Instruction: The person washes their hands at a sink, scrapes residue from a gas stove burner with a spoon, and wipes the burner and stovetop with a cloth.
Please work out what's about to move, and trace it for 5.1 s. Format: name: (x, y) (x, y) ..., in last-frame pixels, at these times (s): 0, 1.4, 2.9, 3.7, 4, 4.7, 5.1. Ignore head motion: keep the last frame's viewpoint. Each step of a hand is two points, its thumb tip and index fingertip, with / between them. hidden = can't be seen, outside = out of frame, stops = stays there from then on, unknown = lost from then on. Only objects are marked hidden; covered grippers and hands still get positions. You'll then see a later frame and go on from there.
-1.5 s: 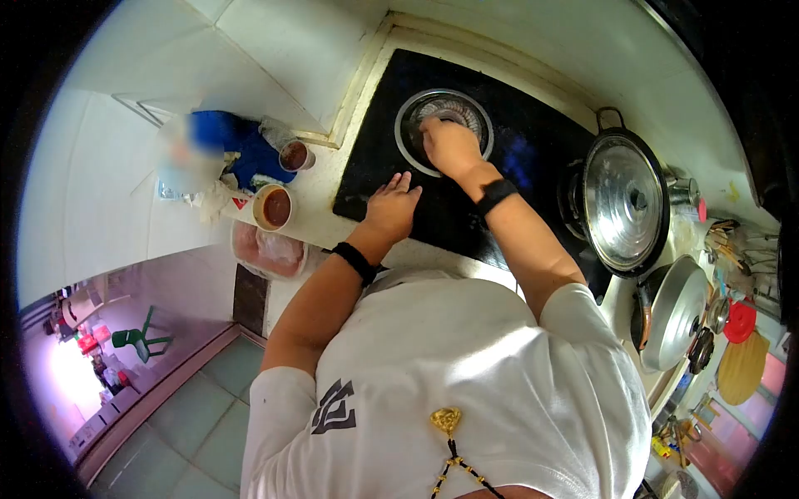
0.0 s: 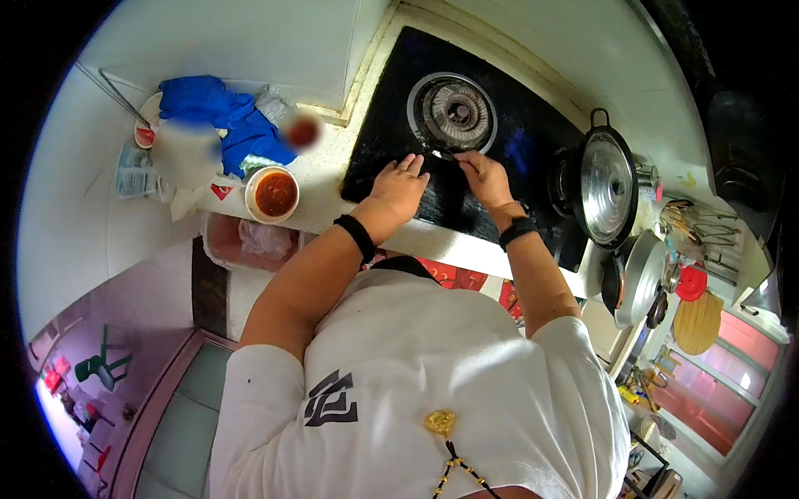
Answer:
small metal spoon: (449, 156) (451, 151) (478, 88) (444, 90) (433, 92) hidden hidden
right hand: (463, 162)/(459, 155) (469, 163)/(463, 156) (487, 94)/(483, 88) (439, 89)/(436, 85) (449, 93)/(440, 89) (441, 95)/(436, 92) (440, 99)/(434, 95)

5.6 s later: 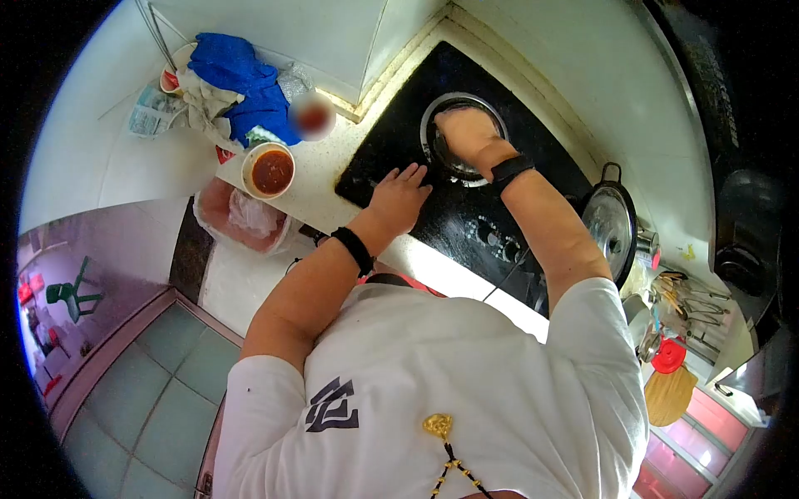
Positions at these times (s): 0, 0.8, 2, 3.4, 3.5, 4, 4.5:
small metal spoon: hidden (431, 141) (440, 162) (466, 175) (462, 172) (467, 182) (497, 110)
right hand: (453, 131)/(448, 128) (445, 151)/(443, 148) (458, 180)/(450, 164) (481, 188)/(474, 178) (480, 186)/(473, 176) (484, 195)/(478, 185) (509, 122)/(506, 114)

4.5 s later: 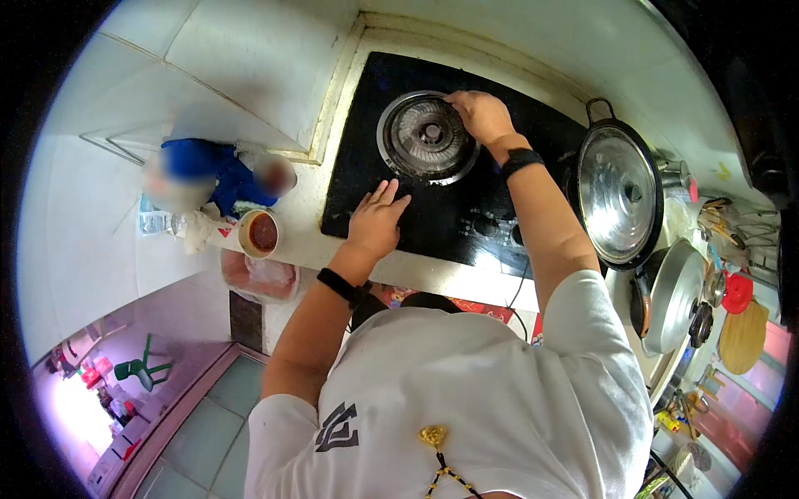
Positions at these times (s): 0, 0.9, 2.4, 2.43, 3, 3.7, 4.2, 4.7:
small metal spoon: (439, 96) (481, 150) (482, 132) (479, 131) (476, 152) (464, 171) (457, 178) (455, 174)
right hand: (457, 103)/(451, 96) (492, 148)/(489, 144) (497, 147)/(492, 139) (495, 145)/(489, 137) (490, 167)/(483, 159) (474, 172)/(469, 168) (467, 180)/(466, 177) (468, 177)/(466, 175)

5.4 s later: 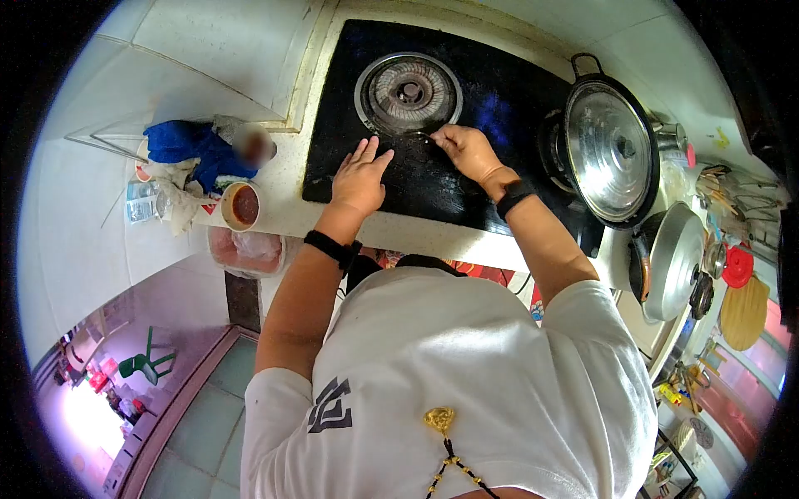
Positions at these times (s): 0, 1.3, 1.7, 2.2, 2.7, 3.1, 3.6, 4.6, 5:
small metal spoon: (424, 135) (436, 127) (431, 133) (428, 133) (458, 130) (446, 138) (433, 137) (367, 113) (373, 114)
right hand: (439, 140)/(436, 136) (448, 135)/(446, 132) (443, 135)/(442, 134) (439, 137)/(438, 136) (467, 140)/(467, 138) (452, 153)/(452, 148) (448, 142)/(445, 139) (381, 119)/(378, 115) (388, 125)/(386, 119)

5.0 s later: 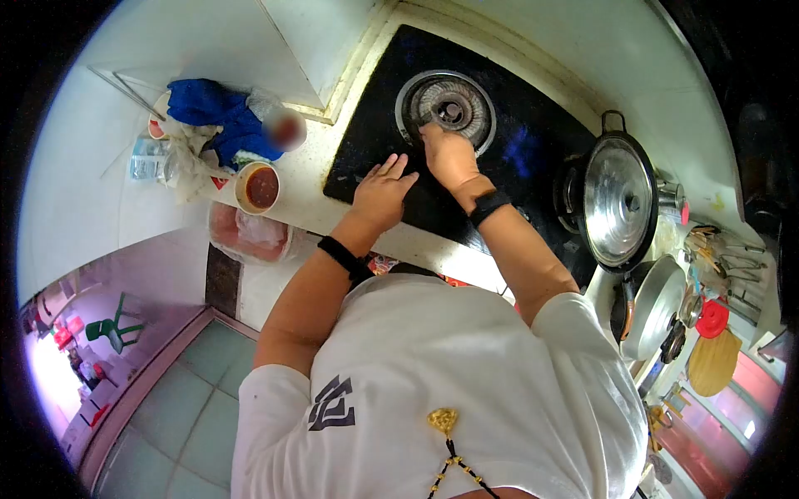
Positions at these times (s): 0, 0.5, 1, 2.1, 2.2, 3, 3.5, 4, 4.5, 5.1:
small metal spoon: (416, 126) (407, 133) (402, 135) (402, 123) (406, 126) (403, 101) (407, 127) (426, 147) (448, 160) (433, 147)
left hand: (396, 196)/(414, 175) (394, 192)/(409, 176) (389, 193)/(405, 172) (388, 191)/(403, 178) (388, 191)/(403, 179) (386, 192)/(400, 181) (383, 197)/(400, 182) (386, 199)/(404, 179) (389, 202)/(409, 178) (393, 201)/(412, 176)
right hand: (428, 140)/(427, 134) (417, 154)/(418, 146) (410, 157)/(411, 147) (407, 146)/(410, 137) (416, 148)/(416, 135) (410, 122)/(412, 114) (424, 148)/(417, 135) (449, 162)/(437, 150) (468, 170)/(456, 160) (460, 160)/(448, 149)

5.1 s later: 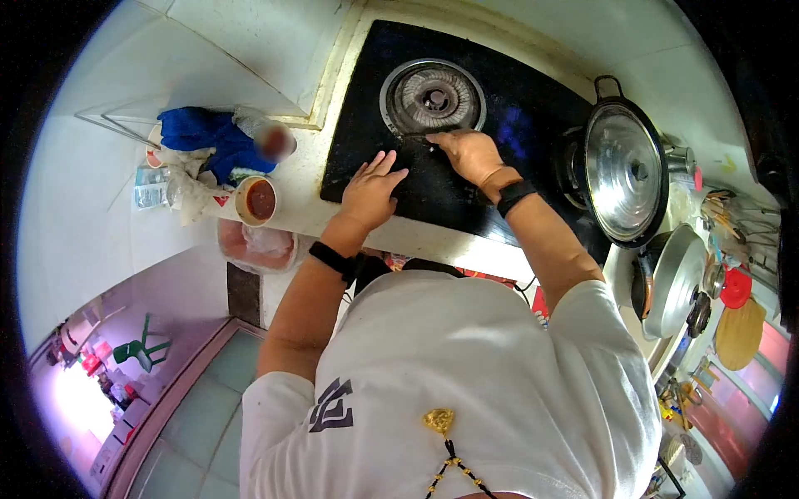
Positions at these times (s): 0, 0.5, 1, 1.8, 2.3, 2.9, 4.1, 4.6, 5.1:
small metal spoon: (421, 137) (458, 147) (442, 143) (452, 153) (458, 160) (461, 143) (470, 138) (443, 140) (428, 138)
left hand: (389, 197)/(404, 170) (391, 197)/(406, 171) (391, 197)/(406, 169) (408, 174)/(408, 141) (415, 179)/(415, 147) (388, 179)/(388, 150) (397, 175)/(394, 164) (386, 192)/(395, 171) (385, 197)/(398, 168)
right hand: (450, 147)/(436, 137) (476, 155)/(468, 147) (454, 147)/(449, 141) (482, 176)/(482, 171) (473, 175)/(471, 168) (474, 149)/(472, 146) (483, 139)/(478, 136) (462, 143)/(456, 141) (443, 143)/(441, 142)

